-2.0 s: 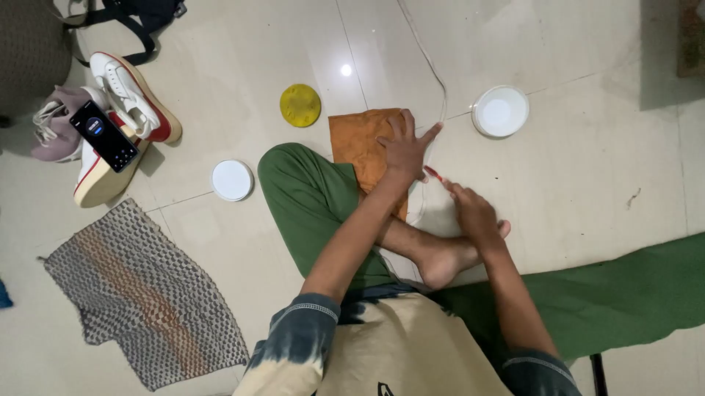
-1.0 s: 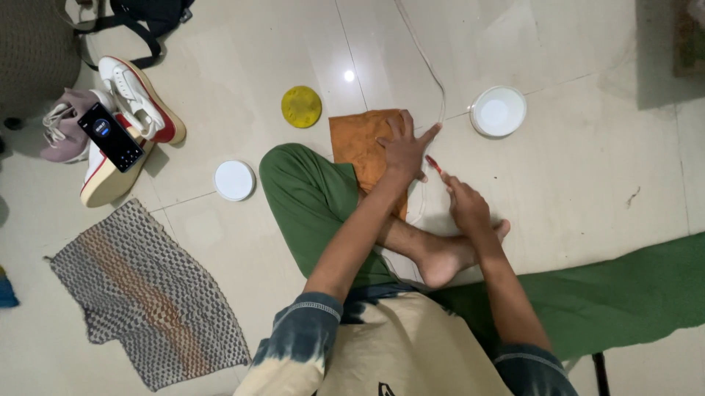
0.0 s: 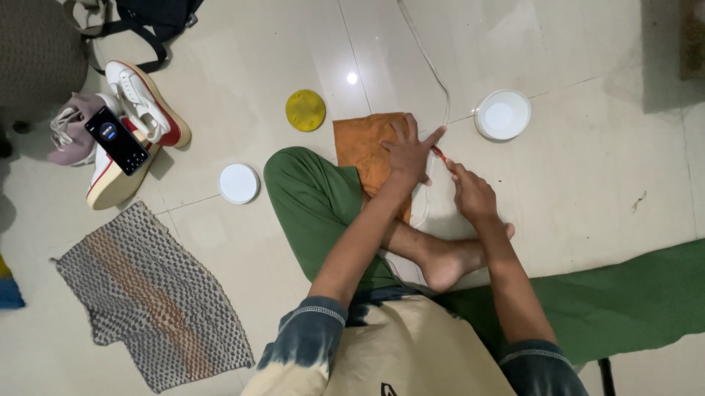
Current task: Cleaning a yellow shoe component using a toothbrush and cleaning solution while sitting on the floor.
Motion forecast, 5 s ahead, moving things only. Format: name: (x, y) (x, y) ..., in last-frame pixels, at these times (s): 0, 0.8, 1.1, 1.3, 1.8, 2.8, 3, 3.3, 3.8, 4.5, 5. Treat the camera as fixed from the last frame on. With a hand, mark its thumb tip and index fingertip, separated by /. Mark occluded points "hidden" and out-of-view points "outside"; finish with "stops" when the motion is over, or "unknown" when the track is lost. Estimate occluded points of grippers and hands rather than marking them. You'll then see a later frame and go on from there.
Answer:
red toothbrush: (447, 162) (443, 176) (444, 174) (446, 161) (445, 165) (462, 192) (462, 188) (469, 183) (470, 187) stops
round yellow sponge: (305, 110) (305, 110) (305, 110) (305, 110) (305, 110) (305, 110) (305, 110) (305, 110) (338, 123) (439, 230) (470, 236)
left hand: (428, 186)/(442, 129) (426, 185)/(441, 130) (426, 186)/(440, 130) (426, 185)/(440, 129) (426, 186)/(440, 130) (440, 182)/(440, 128) (402, 139)/(392, 109) (306, 113)/(285, 84) (338, 127)/(330, 112) (409, 217)/(424, 201) (383, 183)/(385, 179)
right hand: (457, 174)/(448, 165) (449, 188)/(444, 178) (453, 187)/(447, 178) (452, 173)/(444, 161) (456, 180)/(447, 163) (460, 199)/(470, 194) (462, 203)/(468, 196) (467, 201)/(473, 195) (460, 200)/(480, 192) (438, 229)/(446, 216) (474, 246)/(463, 231)

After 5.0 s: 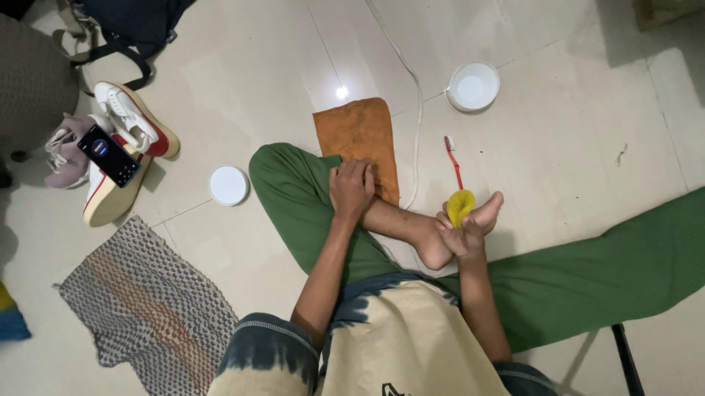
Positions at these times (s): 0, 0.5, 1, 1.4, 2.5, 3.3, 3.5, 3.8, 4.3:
round yellow sponge: (459, 207) (466, 208) (460, 204) (452, 193) (453, 179) (459, 191) (457, 194) (436, 188) (405, 178)
left hand: (369, 168)/(371, 164) (365, 166)/(368, 160) (409, 172)/(402, 163) (415, 188)/(412, 184) (377, 118)/(379, 80) (404, 91)/(409, 62) (420, 136)/(433, 125) (413, 131)/(422, 125) (416, 119)/(423, 112)
right hand: (466, 219)/(454, 206) (468, 216)/(460, 206) (468, 208)/(455, 203) (457, 200)/(449, 197) (467, 189)/(450, 192) (461, 204)/(452, 195) (455, 205)/(452, 190) (431, 191)/(433, 187) (411, 186)/(411, 169)

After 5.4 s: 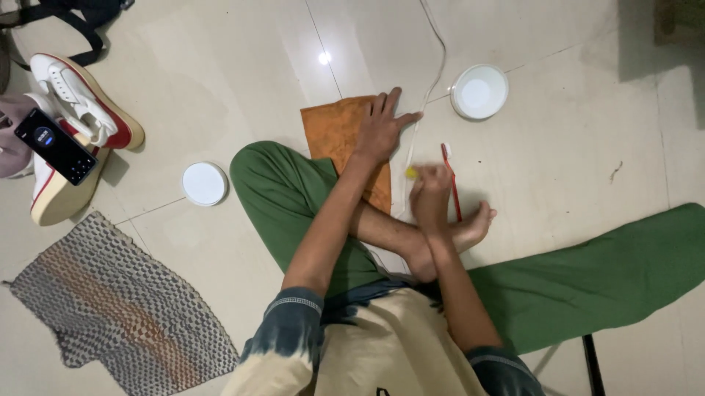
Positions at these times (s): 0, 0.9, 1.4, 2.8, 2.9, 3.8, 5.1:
round yellow sponge: (412, 173) (404, 208) (408, 163) (431, 144) (419, 143) (426, 205) (416, 178)
left hand: (398, 124)/(417, 117) (399, 123)/(421, 114) (399, 125)/(421, 114) (403, 128)/(424, 116) (404, 131)/(422, 119) (397, 146)/(397, 121) (414, 186)/(424, 134)
right hand: (418, 178)/(415, 170) (407, 205)/(402, 205) (413, 174)/(409, 163) (434, 154)/(433, 139) (423, 142)/(424, 139) (428, 210)/(430, 197) (423, 192)/(418, 179)

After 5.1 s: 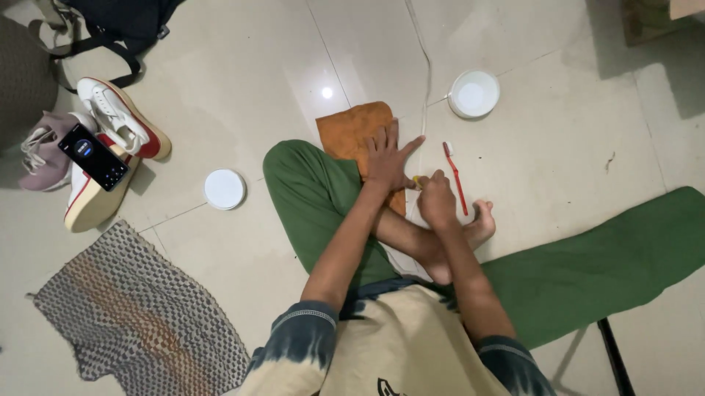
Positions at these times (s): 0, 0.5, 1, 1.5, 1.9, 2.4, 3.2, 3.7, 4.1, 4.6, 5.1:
round yellow sponge: (418, 181) (418, 167) (420, 154) (420, 159) (414, 178) (423, 158) (418, 158) (417, 176) (420, 157) (429, 159) (417, 182)
right hand: (425, 194)/(419, 183) (424, 176)/(421, 169) (425, 160)/(423, 155) (424, 166)/(424, 160) (421, 192)/(413, 181) (410, 181)/(418, 152) (414, 178)/(419, 153) (423, 185)/(425, 177) (421, 175)/(417, 164) (433, 171)/(432, 158) (419, 196)/(418, 183)

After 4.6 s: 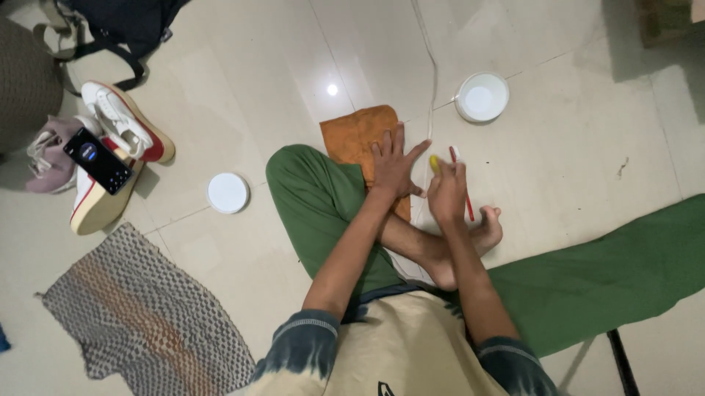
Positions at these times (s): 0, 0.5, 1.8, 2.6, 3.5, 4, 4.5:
round yellow sponge: (434, 163) (422, 185) (422, 184) (413, 206) (413, 214) stops
left hand: (421, 195)/(428, 140) (418, 194)/(427, 141) (406, 169)/(427, 143) stops
right hand: (438, 175)/(438, 162) (424, 200)/(423, 186) (431, 194)/(424, 184) (416, 216)/(416, 205) stops

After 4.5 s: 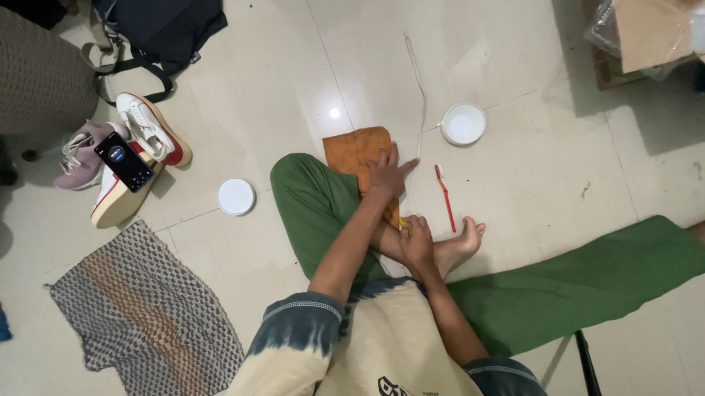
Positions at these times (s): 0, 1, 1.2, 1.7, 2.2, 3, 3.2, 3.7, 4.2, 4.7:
round yellow sponge: (403, 222) (404, 223) (404, 223) (422, 177) (408, 188) (406, 203) (400, 226) (411, 180) (400, 225) (410, 222)
right hand: (405, 228)/(404, 219) (408, 228)/(405, 219) (408, 229)/(406, 219) (428, 187)/(425, 174) (411, 200)/(409, 191) (409, 214)/(407, 206) (411, 231)/(405, 227) (415, 190)/(411, 177) (406, 225)/(403, 225) (418, 221)/(425, 213)

